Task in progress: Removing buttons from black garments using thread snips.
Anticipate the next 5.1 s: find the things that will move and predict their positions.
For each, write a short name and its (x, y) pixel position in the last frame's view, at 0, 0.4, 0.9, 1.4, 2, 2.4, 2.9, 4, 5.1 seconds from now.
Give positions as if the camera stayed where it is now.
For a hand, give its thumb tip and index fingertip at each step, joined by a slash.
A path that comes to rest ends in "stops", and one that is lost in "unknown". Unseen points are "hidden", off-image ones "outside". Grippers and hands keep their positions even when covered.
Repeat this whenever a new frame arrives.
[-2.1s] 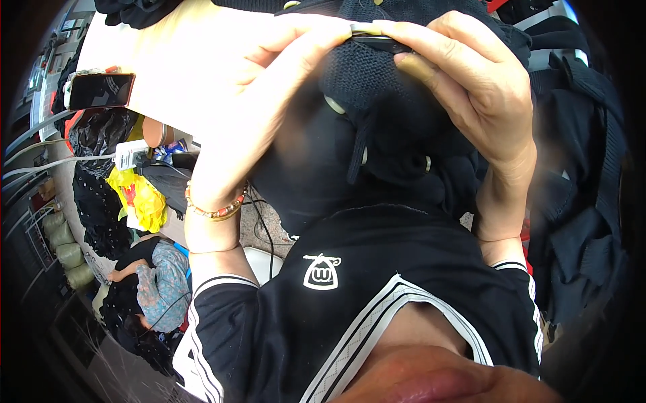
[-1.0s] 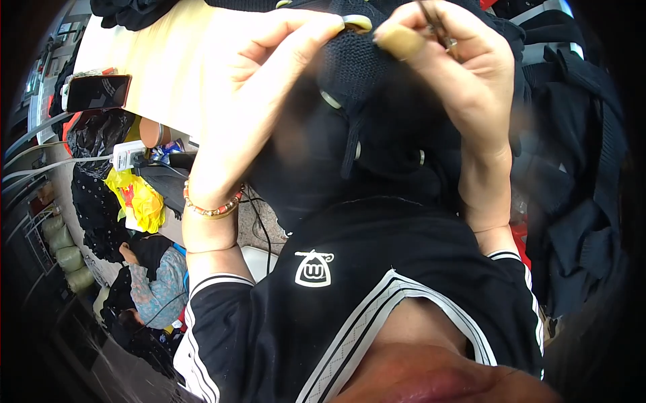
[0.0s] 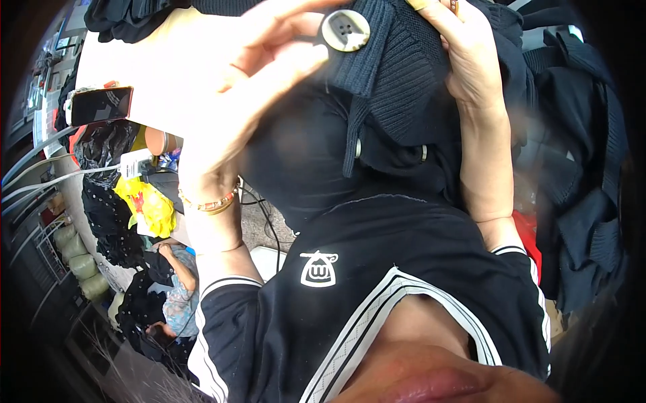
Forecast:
black thread snips: (453, 6) (435, 17) (394, 57) (393, 49) (383, 47) (391, 57) (390, 61) (383, 58) (488, 72)
black buttoned knit cardigan: (399, 71) (429, 78) (379, 71) (374, 67) (374, 73) (366, 82) (377, 82) (390, 87) outside
left hand: (316, 44)/outside (317, 49)/(331, 20) (305, 39)/(325, 25) (307, 43)/(322, 31) (311, 49)/(329, 35) (289, 42)/(306, 29) (311, 49)/(327, 35) (321, 53)/(336, 36) unknown
right hand: outside (390, 12)/(395, 6) (393, 77)/(384, 36) (396, 71)/(380, 30) (391, 65)/(381, 30) (380, 81)/(384, 26) (382, 83)/(384, 30) (382, 78)/(379, 35) (486, 82)/(482, 64)

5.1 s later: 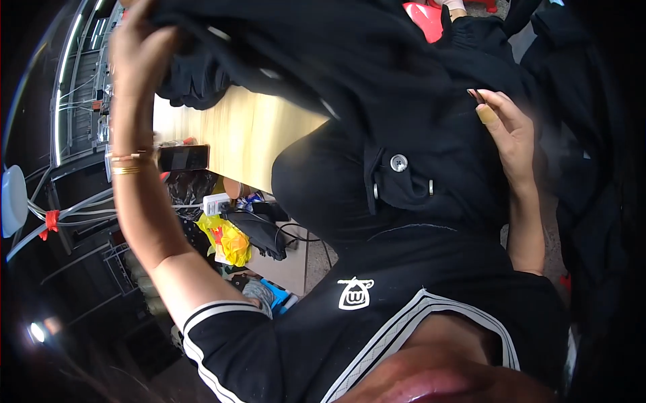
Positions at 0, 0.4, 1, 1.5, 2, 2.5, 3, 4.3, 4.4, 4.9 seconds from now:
black thread snips: (477, 97) (486, 97) (487, 131) (430, 182) (460, 135) (448, 87) (439, 101) (395, 140) (393, 139) (385, 145)
black buttoned knit cardigan: (313, 50) (244, 51) (262, 75) (262, 75) hidden hidden hidden hidden hidden hidden
black buttoned knit cardigan: (439, 166) (439, 166) (443, 166) (440, 143) (424, 147) (418, 136) (416, 147) (393, 165) (395, 166) (396, 175)
left hand: (168, 32)/outside (83, 98)/(71, 97) (391, 118)/(405, 90) (369, 98)/(371, 84) (390, 81)/(381, 81) (359, 112)/(373, 78) (360, 139)/(375, 112) (316, 157)/(318, 142) (315, 157)/(318, 142) (325, 157)/(331, 142)
right hand: (476, 108)/(472, 90) (483, 109)/(480, 91) (471, 143)/(469, 116) (415, 197)/(419, 176) (428, 143)/(428, 106) (427, 100)/(434, 110) (433, 114)/(428, 123) (395, 159)/(380, 127) (397, 158)/(378, 127) (399, 159)/(372, 138)

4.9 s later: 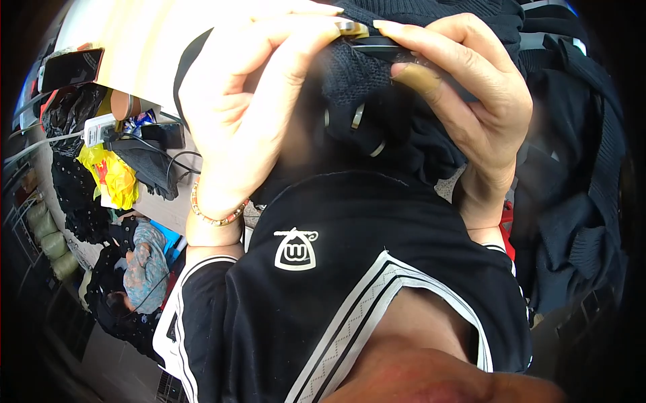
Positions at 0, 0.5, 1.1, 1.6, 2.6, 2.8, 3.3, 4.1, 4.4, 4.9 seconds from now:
black thread snips: (396, 49) (384, 53) (411, 53) (427, 54) (437, 70) (426, 88) (414, 78) (422, 74) (437, 80) (428, 85)
black buttoned knit cardigan: (378, 96) (381, 99) (397, 85) (403, 103) (401, 111) stops
left hand: (292, 36)/(306, 18) (301, 39)/(315, 23) (369, 72)/outside (359, 57)/outside (355, 77)/(349, 26) (362, 79)/(359, 29) (361, 81)/(359, 32) (364, 76)/(373, 40) (370, 75)/(379, 57) (365, 67)/(378, 57)
right hand: (402, 75)/(387, 31) (383, 72)/(382, 23) (396, 7)/outside (382, 65)/(381, 38) (421, 79)/(432, 42) (408, 97)/(425, 56) (405, 93)/(415, 55) (408, 84)/(421, 51) (415, 94)/(423, 58) (416, 97)/(422, 57)

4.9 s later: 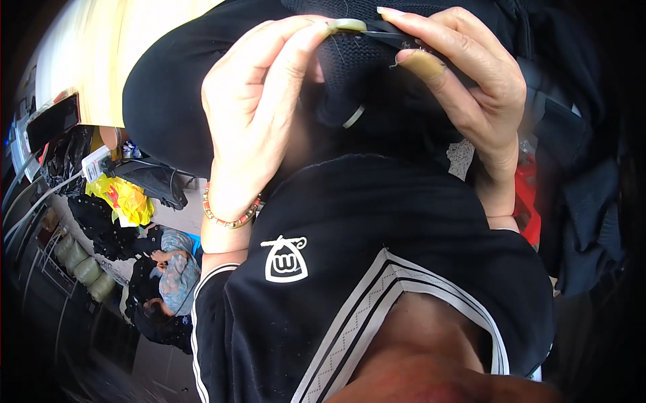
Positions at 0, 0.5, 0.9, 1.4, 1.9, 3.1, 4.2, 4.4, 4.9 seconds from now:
black thread snips: (402, 40) (389, 39) (390, 42) (384, 40) hidden (382, 46) (401, 71) (401, 73) (394, 82)
black buttoned knit cardigan: (368, 81) (369, 76) (367, 76) (370, 76) (382, 75) (343, 53) (356, 36) (358, 38) (358, 42)
left hand: (312, 38)/(328, 22) (310, 35)/(324, 19) (313, 35)/(327, 19) (318, 35)/(332, 20) (286, 24)/outside (307, 68)/(271, 9) (317, 92)/(286, 47) (320, 97)/(289, 53) (317, 104)/(288, 66)
right hand: (392, 57)/(384, 7) (399, 61)/(380, 19) (393, 62)/(376, 23) (390, 59)/(374, 19) (338, 13)/outside (368, 72)/(362, 18) (396, 96)/(399, 36) (397, 94)/(398, 39) (395, 99)/(397, 49)

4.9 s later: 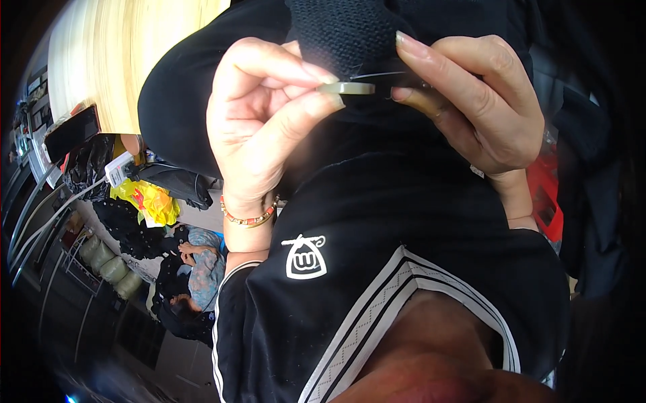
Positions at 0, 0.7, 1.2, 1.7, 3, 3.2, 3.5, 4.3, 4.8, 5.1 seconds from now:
black thread snips: (402, 78) (386, 66) (426, 25) hidden outside outside (405, 14) (451, 33) (457, 23) (444, 3)
black buttoned knit cardigan: (358, 40) (354, 36) (383, 72) (421, 38) (383, 46) (376, 45) (370, 59) outside outside (393, 63)
left hand: (322, 106)/(288, 72) (323, 101)/(286, 63) (305, 36)/outside (361, 75)/(357, 35) (302, 28)/(311, 3) (300, 27)/(308, 1) (299, 28)/(306, 2) (340, 17)/(339, 3) (357, 15)/outside (343, 14)/outside
right hand: (405, 95)/(399, 44) (395, 83)/(391, 42) (368, 49)/(372, 16) unknown

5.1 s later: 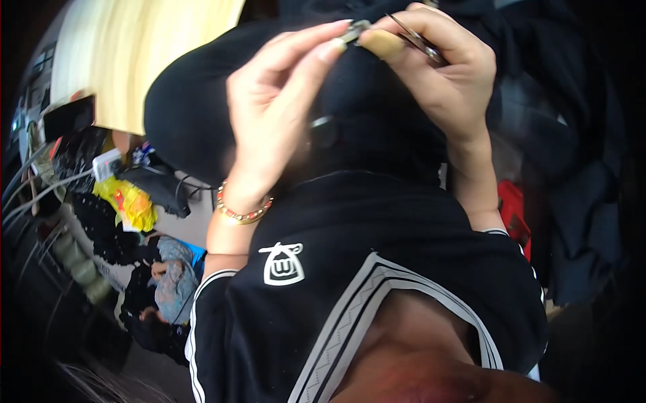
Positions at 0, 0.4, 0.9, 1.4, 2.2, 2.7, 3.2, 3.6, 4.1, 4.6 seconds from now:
black thread snips: (418, 40) (417, 125) (416, 53) (393, 50) (381, 51) (388, 52) (386, 52) (382, 46) hidden hidden
black buttoned knit cardigan: (368, 91) (380, 109) (375, 91) (379, 93) (373, 101) (381, 101) (378, 101) (375, 100) (372, 85) (361, 82)
left hand: (332, 46)/(341, 26) (332, 50)/(342, 39) (327, 51)/(335, 35) (330, 49)/(338, 37) (328, 51)/(336, 41) (322, 51)/(331, 43) (329, 51)/(334, 42) (326, 48)/(333, 36) (271, 42)/(286, 19) (282, 66)/(263, 14)
right hand: (369, 43)/(373, 27) (369, 93)/(373, 59) (405, 73)/(404, 29) (396, 63)/(392, 26) (383, 62)/(375, 34) (391, 66)/(376, 37) (393, 61)/(381, 38) (383, 60)/(378, 33) (362, 1)/outside outside

